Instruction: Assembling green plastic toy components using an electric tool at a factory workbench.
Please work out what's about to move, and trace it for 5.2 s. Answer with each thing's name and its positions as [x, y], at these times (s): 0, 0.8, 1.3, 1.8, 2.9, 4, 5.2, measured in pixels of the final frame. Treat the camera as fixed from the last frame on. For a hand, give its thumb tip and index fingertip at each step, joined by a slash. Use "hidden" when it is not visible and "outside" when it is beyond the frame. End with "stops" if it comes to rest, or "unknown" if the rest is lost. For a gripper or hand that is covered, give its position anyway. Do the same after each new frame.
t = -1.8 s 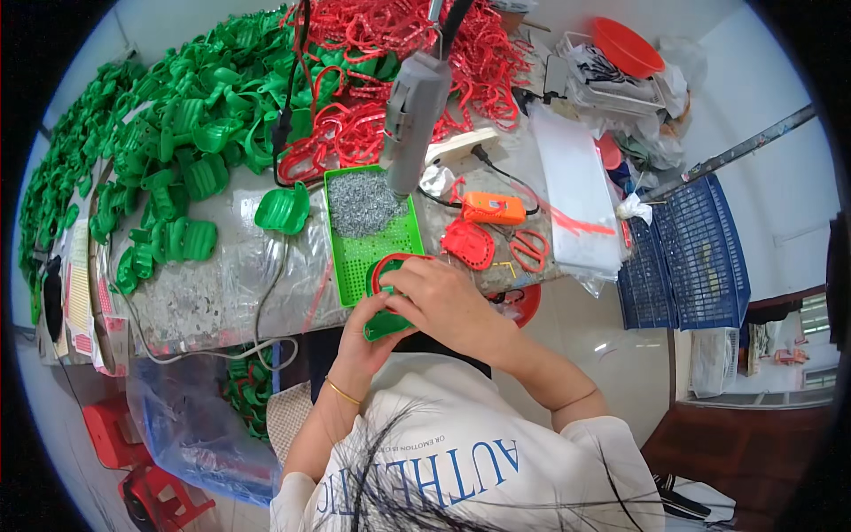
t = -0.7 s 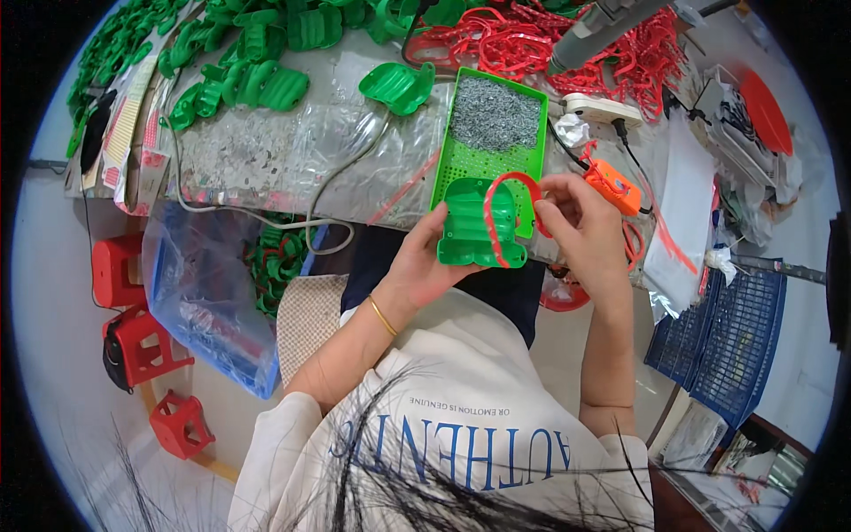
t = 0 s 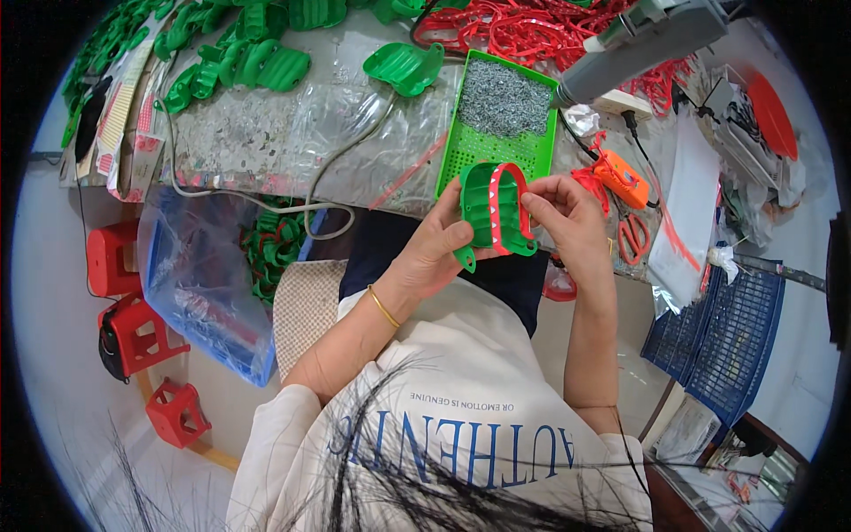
green plastic toy jaw shell: [492, 213] [493, 220] [471, 242] [481, 257] [468, 257] stops
red U-shaped toy teeth strip: [503, 184] [494, 185] [472, 202] [488, 218] [473, 220] stops
gray electric screwdriver: [638, 51] [638, 51] [638, 51] [610, 12] [570, 123] [545, 121] [546, 180]
left hand: [473, 223]/[484, 172] [497, 244]/[481, 172] [438, 235]/[483, 201] [453, 251]/[496, 215] [439, 244]/[492, 243] stops
right hand: [528, 196]/[527, 191] [522, 204]/[524, 200] [505, 235]/[515, 208] [592, 48]/[581, 2] [519, 118]/[529, 103] [504, 118]/[515, 106] [500, 165]/[510, 140]

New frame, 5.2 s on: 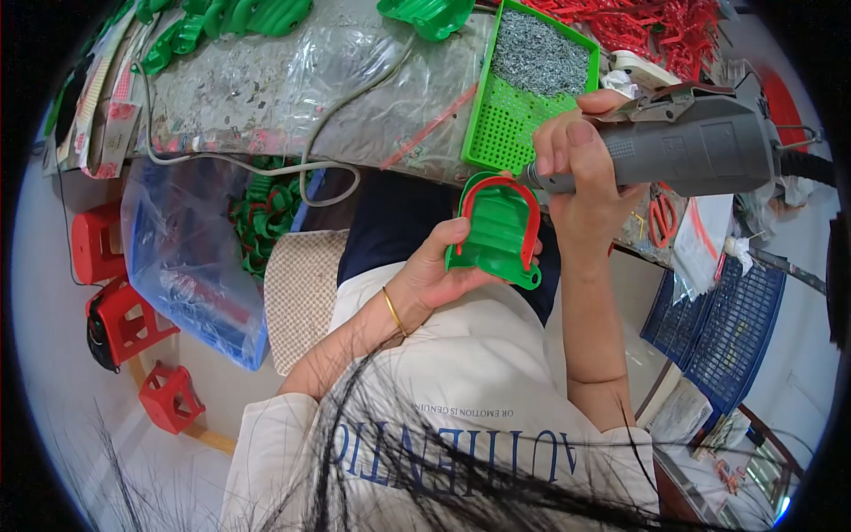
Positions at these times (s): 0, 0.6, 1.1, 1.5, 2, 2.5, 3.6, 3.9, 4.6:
gray electric screwdriver: [665, 146] [658, 113] [619, 92] [627, 96] [693, 213] [688, 227] [618, 80] [606, 82] [697, 138]
left hand: [464, 213]/[521, 208] [461, 212]/[522, 214] [458, 207]/[519, 214] [458, 207]/[519, 212] [453, 206]/[511, 200] [452, 203]/[506, 198] [472, 194]/[532, 208] [469, 198]/[527, 210] [457, 180]/[521, 187]
right hand: [569, 121]/[579, 92] [586, 87]/[597, 68] [553, 82]/[562, 69] [563, 83]/[572, 67] [605, 195]/[611, 153] [590, 207]/[599, 171] [554, 72]/[565, 60] [545, 77]/[555, 65] [597, 111]/[599, 67]

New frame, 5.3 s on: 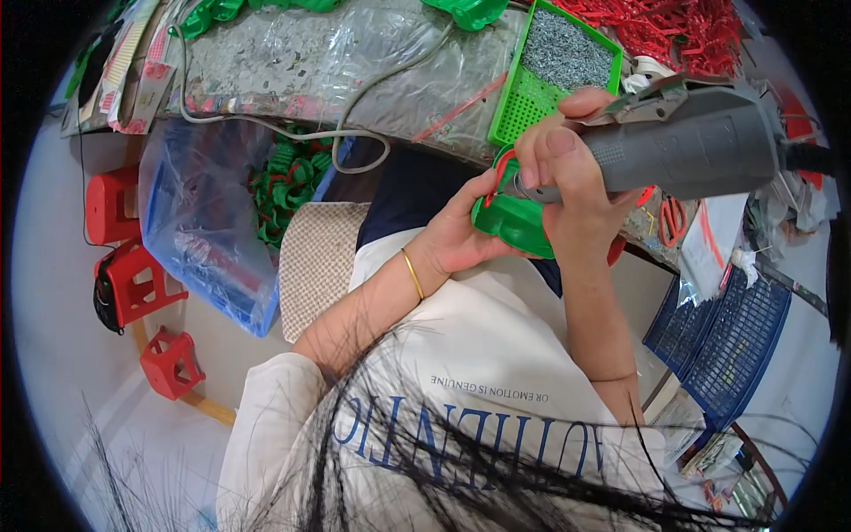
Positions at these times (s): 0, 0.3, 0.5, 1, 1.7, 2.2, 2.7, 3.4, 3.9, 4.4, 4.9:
green plastic toy jaw shell: [513, 213] [511, 213] [511, 207] [512, 208] [509, 207] [506, 209] [472, 193] hidden hidden hidden hidden
red U-shaped toy teeth strip: [504, 162] [503, 159] [504, 154] [505, 157] [502, 155] [499, 156] [487, 144] hidden hidden hidden hidden
gray electric screwdriver: [665, 146] [668, 156] [668, 144] [654, 134] [629, 136] [614, 128] [697, 149] [753, 62] hidden hidden hidden
green plastic toy jaw shell: outside outside outside outside outside outside outside outside outside outside [423, 106]
left hand: [488, 166]/[532, 172] [486, 163]/[530, 168] [485, 158]/[532, 164] [487, 161]/[535, 165] [485, 160]/[532, 160] [484, 162]/[531, 164] [442, 158]/[477, 142] [316, 92]/[316, 40] [316, 13]/outside [337, 4]/outside [362, 89]/[428, 69]
right hand: [548, 131]/[559, 96] [553, 138]/[564, 98] [563, 124]/[569, 81] [551, 122]/[564, 80] [547, 120]/[553, 77] [530, 124]/[541, 86] [643, 163]/[632, 88] [684, 79]/[692, 30] [731, 126]/[744, 105] [657, 70]/[654, 59] [693, 63]/[695, 57]

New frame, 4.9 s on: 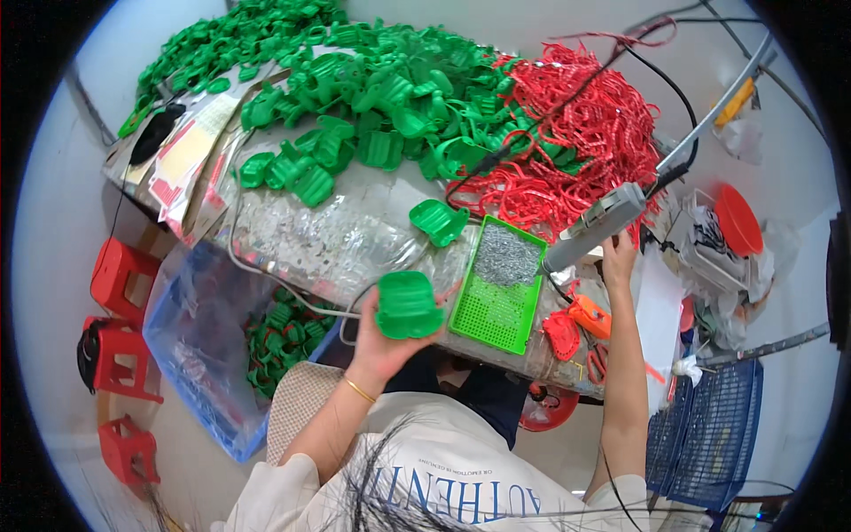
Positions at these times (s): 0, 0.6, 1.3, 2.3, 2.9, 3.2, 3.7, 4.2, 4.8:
gray electric screwdriver: [596, 226] [596, 226] [596, 226] [596, 226] [596, 226] [596, 226] [596, 226] [596, 226] [596, 246]
green plastic toy jaw shell: [408, 305] [454, 380] [475, 400] [514, 349] [507, 337] [509, 340] [507, 346] [496, 357] [483, 373]
red U-shaped toy teeth strip: hidden [569, 372] [483, 370] [517, 321] [512, 317] [515, 320] [505, 324] [497, 330] [491, 350]
left hand: [372, 288]/[413, 279] [443, 340]/[478, 353] [468, 381]/[488, 379] [497, 337]/[510, 325] [490, 340]/[498, 317] [495, 346]/[498, 315] [505, 362]/[496, 317] [482, 352]/[495, 325] [467, 359]/[499, 368]
right hand: [604, 232]/[606, 225] [578, 360]/[580, 356] [498, 381]/[493, 367] [539, 345]/[543, 330] [531, 336]/[530, 331] [526, 338]/[525, 334] [522, 341]/[525, 340] [515, 359]/[521, 340] [585, 266]/[569, 218]

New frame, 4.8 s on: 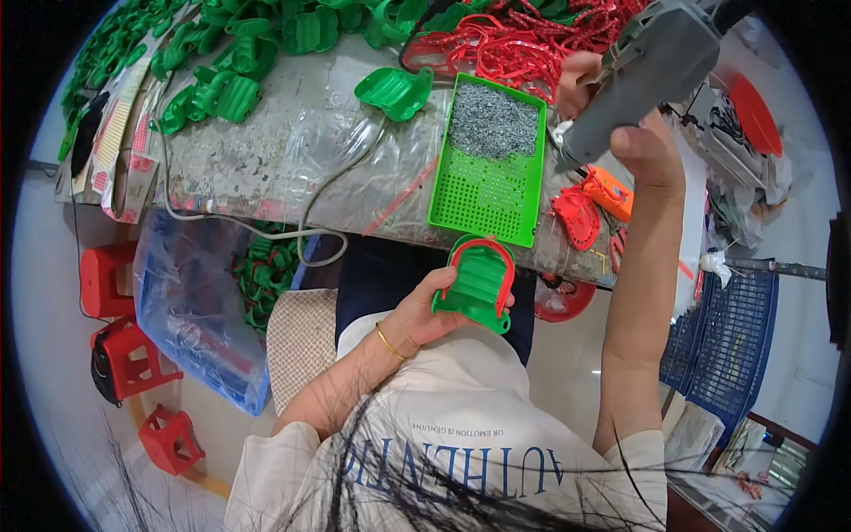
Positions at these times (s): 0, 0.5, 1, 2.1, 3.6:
gray electric screwdriver: [641, 80] [592, 148] [556, 152] [585, 191] [564, 154]
green plastic toy jaw shell: [476, 283] [469, 283] [463, 282] stops
red U-shaped toy teeth strip: [485, 247] [475, 247] [469, 245] [464, 244] [462, 243]
left hand: [453, 265]/[499, 268] [445, 261]/[492, 268] [441, 262]/[488, 268] [437, 262]/[485, 265] [434, 259]/[482, 265]
right hand: [611, 123]/[571, 56] [521, 145]/[535, 123] [495, 156]/[510, 139] [501, 190]/[513, 162] [502, 156]/[514, 139]

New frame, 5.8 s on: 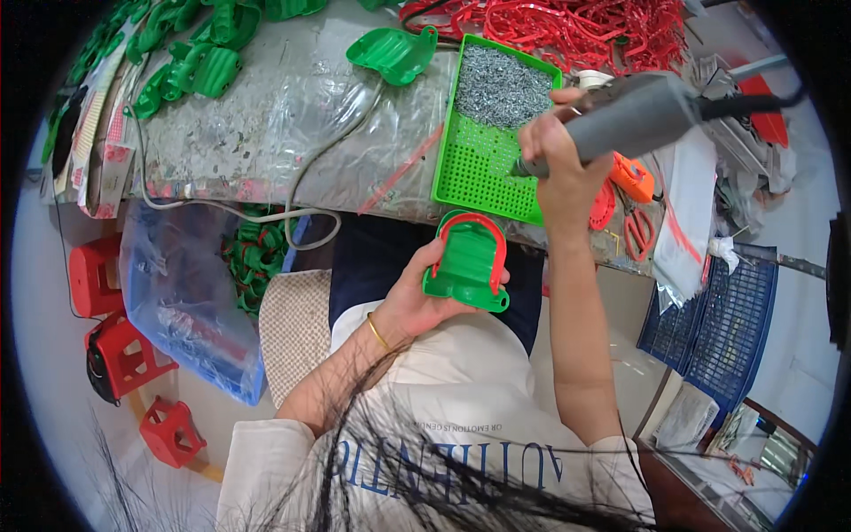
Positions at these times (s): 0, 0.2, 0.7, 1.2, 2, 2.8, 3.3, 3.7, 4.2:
gray electric screwdriver: [618, 124] [587, 114] [582, 116] [598, 185] [566, 202] [686, 92] [679, 54] outside outside
green plastic toy jaw shell: [467, 262] [465, 260] [461, 261] [467, 263] [462, 273] [301, 272] hidden hidden hidden
red U-shaped toy teeth strip: [472, 222] [469, 219] [465, 220] [459, 215] [447, 229] [297, 236] hidden hidden hidden
green plastic toy jaw shell: [392, 53] [392, 53] [392, 53] [392, 53] [392, 53] [392, 53] [392, 53] [392, 53] [361, 57]
left hand: [441, 235]/[491, 242] [436, 231]/[488, 239] [427, 228]/[486, 238] [429, 219]/[483, 222] [434, 220]/[480, 221] [265, 264]/[303, 242] [283, 181]/[283, 151] [385, 55]/[388, 59] [324, 67]/[333, 62]
right hand: [545, 115]/[554, 95] [521, 113]/[532, 97] [516, 116]/[526, 100] [489, 190]/[494, 142] [455, 216]/[462, 172] [605, 84]/[594, 41] [621, 108]/[629, 50] [646, 106]/[649, 92] [541, 54]/[555, 44]

